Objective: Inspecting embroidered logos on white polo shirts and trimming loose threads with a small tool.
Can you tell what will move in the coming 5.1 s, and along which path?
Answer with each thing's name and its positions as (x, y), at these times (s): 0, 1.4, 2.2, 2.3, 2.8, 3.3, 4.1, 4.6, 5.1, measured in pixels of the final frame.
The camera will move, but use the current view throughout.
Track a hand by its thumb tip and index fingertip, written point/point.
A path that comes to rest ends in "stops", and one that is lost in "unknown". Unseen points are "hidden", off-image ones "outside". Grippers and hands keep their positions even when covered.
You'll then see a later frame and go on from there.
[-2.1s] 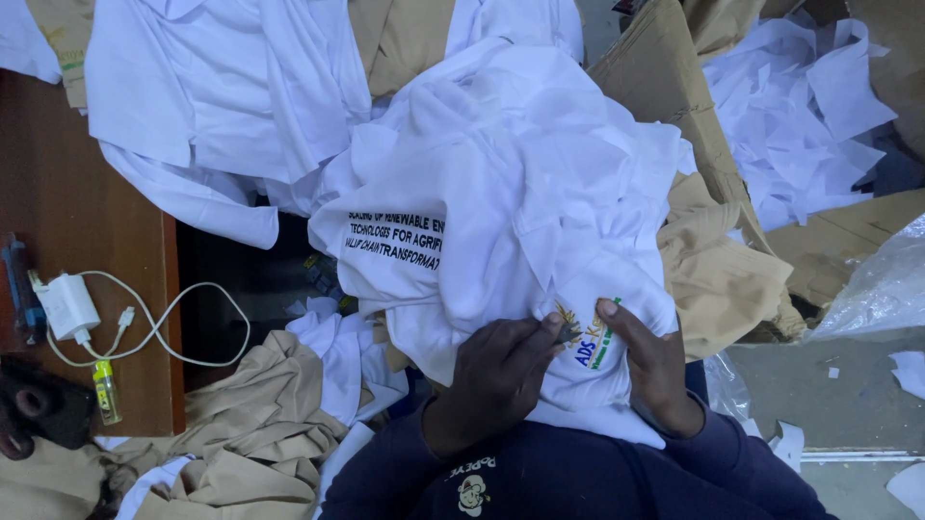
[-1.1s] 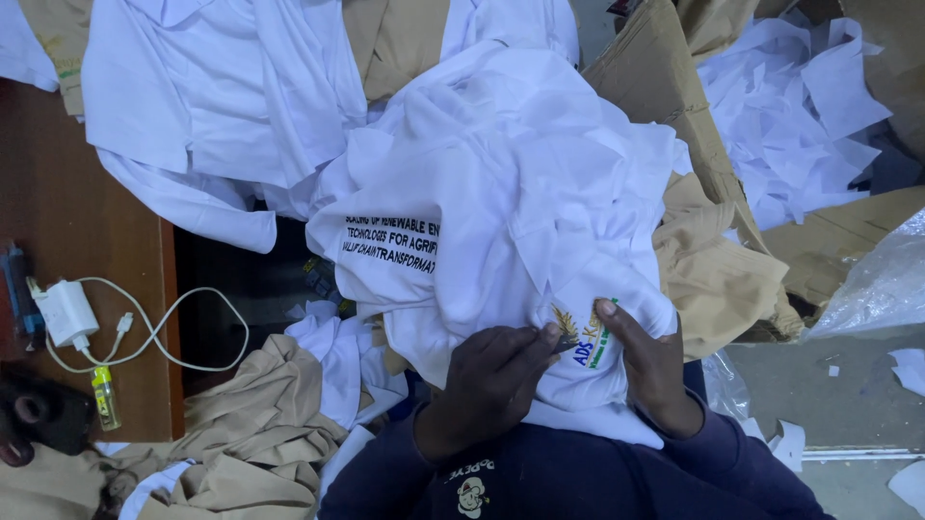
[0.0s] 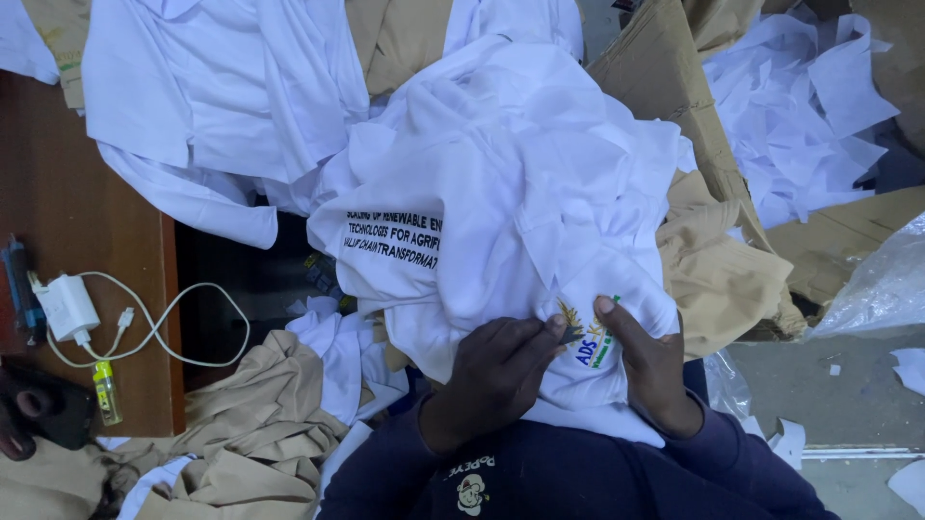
pink thread snips: (559, 339) (557, 343) (547, 340) (527, 333) hidden hidden (519, 305) (518, 305) (527, 304)
left hand: (558, 342)/(564, 324) (556, 352)/(562, 331) (546, 340)/(554, 322) (535, 341)/(534, 306) (428, 277)/(398, 242) (531, 372)/(554, 331) (523, 315)/(529, 275) (518, 321)/(528, 297) (514, 317)/(529, 304)
right hand: (602, 300)/(596, 278) (593, 335)/(601, 298) (604, 300)/(597, 280) (615, 294)/(601, 279) (616, 310)/(612, 285) (611, 365)/(618, 309) (577, 325)/(564, 272) (580, 317)/(565, 273) (583, 315)/(566, 275)

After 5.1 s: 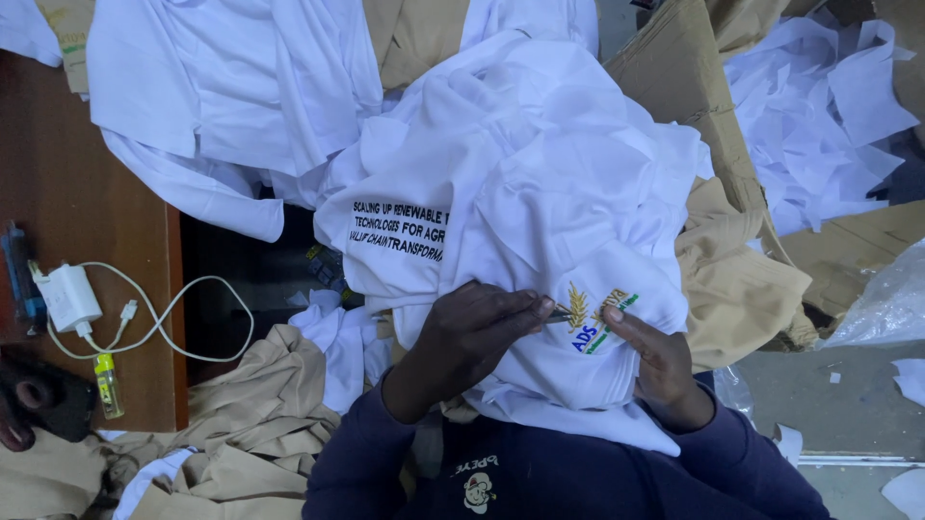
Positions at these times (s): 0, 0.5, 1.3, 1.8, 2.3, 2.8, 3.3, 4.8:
pink thread snips: (546, 315) (547, 314) (546, 316) (542, 318) (548, 313) (569, 491) (545, 358) (86, 227)
left hand: (533, 328)/(548, 315) (529, 327)/(546, 313) (534, 330)/(552, 299) (537, 331)/(553, 306) (534, 325)/(550, 312) (580, 499)/(628, 506) (524, 331)/(550, 276) (129, 226)/(102, 218)
right hand: (601, 326)/(582, 283) (609, 319)/(585, 280) (619, 317)/(590, 284) (628, 317)/(595, 288) (637, 311)/(599, 284) (634, 303)/(610, 294) (653, 305)/(626, 307) unknown

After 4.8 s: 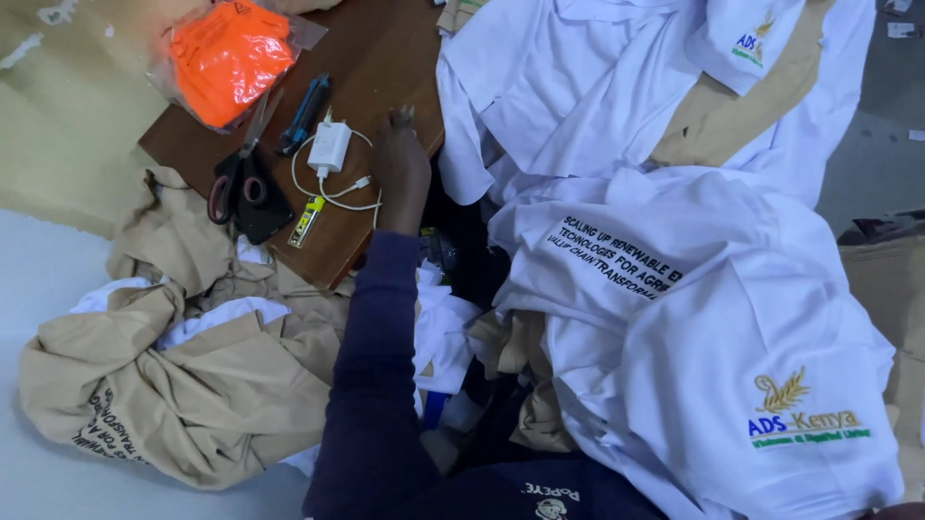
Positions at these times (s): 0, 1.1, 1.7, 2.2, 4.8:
white embroidered polo shirt: hidden (705, 391) (697, 426) (610, 354) hidden
pink thread snips: (406, 116) (391, 131) stops
left hand: (407, 131)/(397, 115) outside (740, 488)/(750, 460) (671, 260)/(672, 228) (321, 116)/(324, 113)

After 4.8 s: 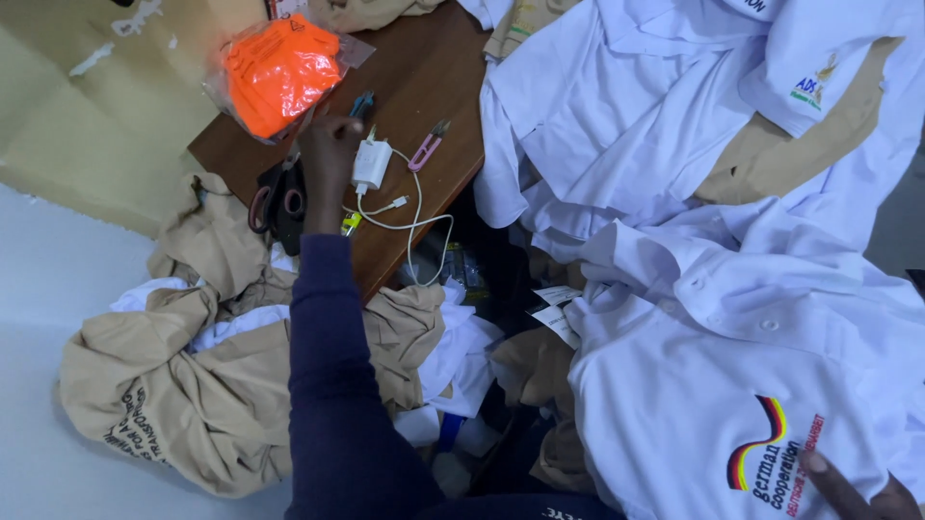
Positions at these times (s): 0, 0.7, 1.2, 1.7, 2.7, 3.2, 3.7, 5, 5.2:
white embroidered polo shirt: hidden (740, 397) (751, 395) (752, 393) (748, 390) (760, 391) (766, 394) (737, 387) (748, 389)
pink thread snips: (428, 146) (715, 469) (744, 437) (754, 442) (766, 495) (774, 494) (787, 502) (751, 506) (770, 515)
left hand: (362, 129)/(364, 126) (714, 477)/(759, 436) (732, 453)/(767, 440) (739, 451)/(774, 450) (753, 506)/(781, 479) (755, 503)/(785, 475) (767, 510)/(796, 490) (726, 511)/(756, 487) outside/(781, 502)

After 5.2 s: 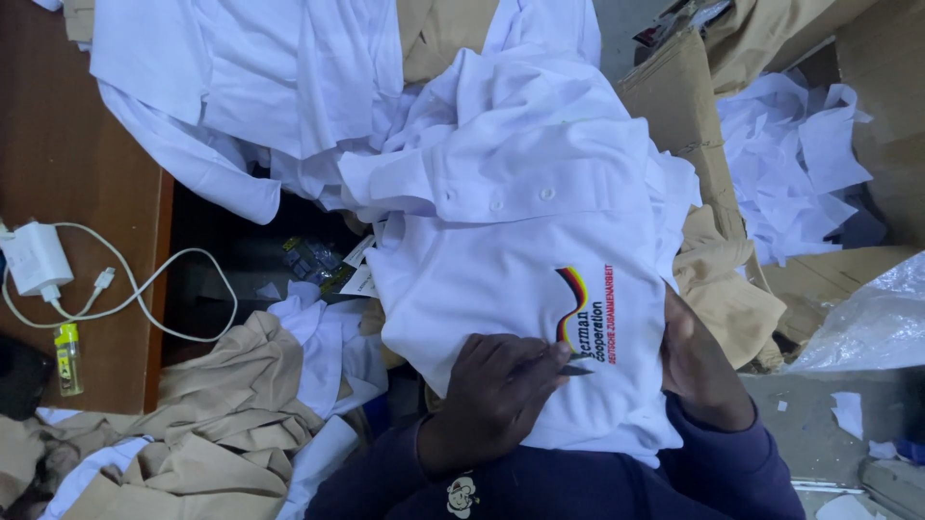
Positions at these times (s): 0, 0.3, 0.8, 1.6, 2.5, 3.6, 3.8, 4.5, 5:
pink thread snips: (561, 367) (559, 356) (563, 356) (565, 359) (570, 352) (583, 368) stops
left hand: (561, 376)/(566, 348) (561, 367)/(562, 338) (562, 365)/(563, 335) (565, 368)/(567, 338) (561, 355)/(568, 340) (585, 385)/(583, 350) (587, 384)/(585, 350) (583, 383)/(580, 345) (585, 388)/(583, 352)
right hand: (662, 315)/(601, 279) (593, 316)/(609, 343) (600, 312)/(585, 309) (609, 339)/(609, 314) (604, 324)/(597, 307) (615, 319)/(602, 307) (614, 320)/(604, 305) (612, 324)/(601, 318) (610, 323)/(601, 316)

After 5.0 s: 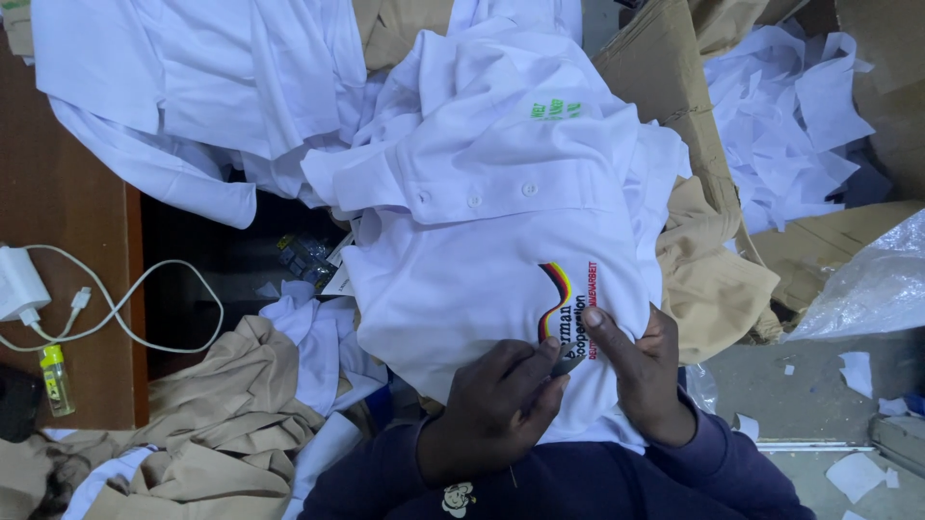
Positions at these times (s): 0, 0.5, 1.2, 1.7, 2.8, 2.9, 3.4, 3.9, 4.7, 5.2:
pink thread snips: (558, 363) (557, 359) (553, 354) (555, 351) (554, 347) (554, 347) (536, 358) (532, 359) (534, 357) (522, 351)
left hand: (561, 380)/(557, 344) (560, 376)/(557, 341) (559, 367)/(553, 337) (555, 364)/(556, 335) (555, 363)/(556, 340) (554, 363)/(556, 340) (542, 366)/(544, 336) (543, 367)/(546, 338) (540, 358)/(543, 332) (542, 358)/(528, 291)

